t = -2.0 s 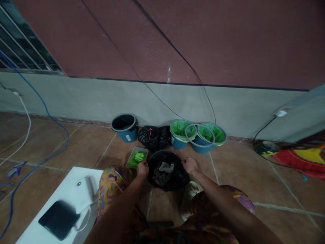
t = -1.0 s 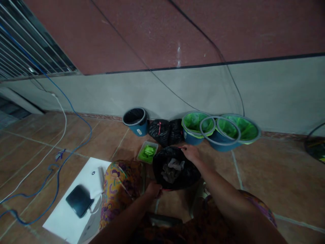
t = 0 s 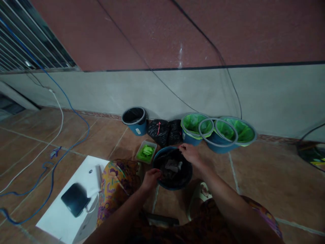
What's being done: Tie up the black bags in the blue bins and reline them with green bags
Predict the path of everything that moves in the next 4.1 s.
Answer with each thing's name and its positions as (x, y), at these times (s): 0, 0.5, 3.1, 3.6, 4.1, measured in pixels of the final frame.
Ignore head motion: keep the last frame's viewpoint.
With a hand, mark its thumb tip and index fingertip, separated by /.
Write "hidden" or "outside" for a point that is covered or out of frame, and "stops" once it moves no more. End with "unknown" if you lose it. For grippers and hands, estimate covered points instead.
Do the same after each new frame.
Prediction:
left hand: (161, 173)/(162, 174) (165, 160)/(164, 162) (174, 156)/(169, 162) (172, 158)/(173, 163) (170, 162)/(170, 161)
right hand: (179, 146)/(177, 149) (177, 143)/(176, 147) (163, 153)/(165, 159) (169, 148)/(168, 150) (166, 154)/(169, 163)

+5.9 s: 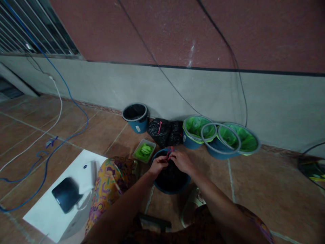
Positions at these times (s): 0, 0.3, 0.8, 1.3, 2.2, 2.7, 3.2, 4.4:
right hand: (171, 158)/(168, 159) (171, 157)/(167, 147) (170, 164)/(166, 157) (169, 162)/(168, 164) (170, 163)/(165, 163) (170, 164)/(167, 167) (171, 164)/(168, 166) (175, 172)/(173, 158)

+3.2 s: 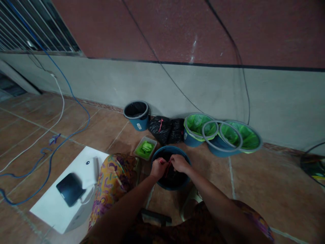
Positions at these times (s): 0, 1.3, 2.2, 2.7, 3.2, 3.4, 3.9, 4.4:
black trash bag with red drawstring: (172, 174) (171, 171) (170, 174) (170, 172) (173, 169) (173, 158) (168, 124) (166, 118)
left hand: (168, 163)/(166, 166) (166, 171)/(166, 159) (164, 168)/(168, 169) (165, 174)/(168, 161) (167, 150)/(172, 143) (166, 137)/(171, 132) (157, 119)/(155, 107) (164, 127)/(159, 117)
right hand: (172, 161)/(169, 163) (176, 169)/(174, 155) (170, 174)/(166, 160) (171, 163)/(167, 164) (176, 142)/(168, 142) (176, 127)/(167, 125) (173, 99)/(167, 98) (171, 97)/(168, 95)

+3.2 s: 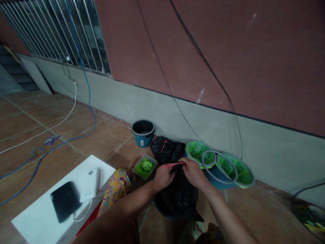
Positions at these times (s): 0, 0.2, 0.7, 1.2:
black trash bag with red drawstring: (179, 192) (182, 181) (178, 148) (172, 140)
left hand: (175, 172)/(179, 165) (177, 159)/(181, 155) (169, 141)/(168, 131) (170, 148)/(165, 138)
right hand: (184, 166)/(177, 164) (188, 152)/(179, 149) (185, 127)/(179, 126) (180, 124)/(177, 121)

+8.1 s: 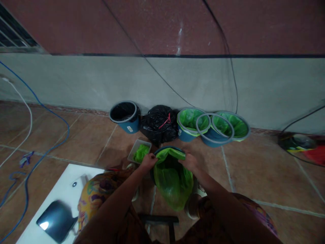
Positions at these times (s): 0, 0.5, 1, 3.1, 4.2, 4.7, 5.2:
left hand: (156, 160)/(156, 161) (152, 161)/(154, 155) (157, 156)/(159, 157) (164, 163)/(170, 161) (153, 157)/(152, 153) (162, 155)/(163, 158) (156, 155)/(157, 155)
right hand: (180, 160)/(182, 152) (184, 153)/(182, 154) (180, 158)/(178, 152) (172, 166)/(170, 163) (183, 155)/(183, 154) (177, 155)/(175, 157) (181, 155)/(179, 148)

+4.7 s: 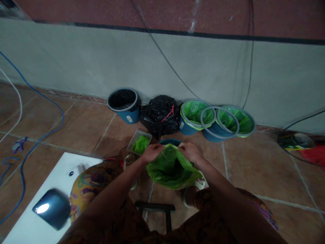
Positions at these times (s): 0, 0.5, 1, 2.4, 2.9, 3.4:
green trash bag: (173, 167) (173, 165) (173, 162) (171, 158) (175, 160) (173, 169)
left hand: (164, 147)/(165, 150) (158, 147)/(159, 148) (164, 151)/(163, 152) (148, 149)/(153, 148) (148, 153)/(150, 152) (145, 158)/(146, 158)
right hand: (179, 148)/(177, 150) (184, 148)/(181, 141) (180, 143)/(179, 145) (195, 166)/(192, 167) (194, 177)/(193, 180) (186, 167)/(186, 169)

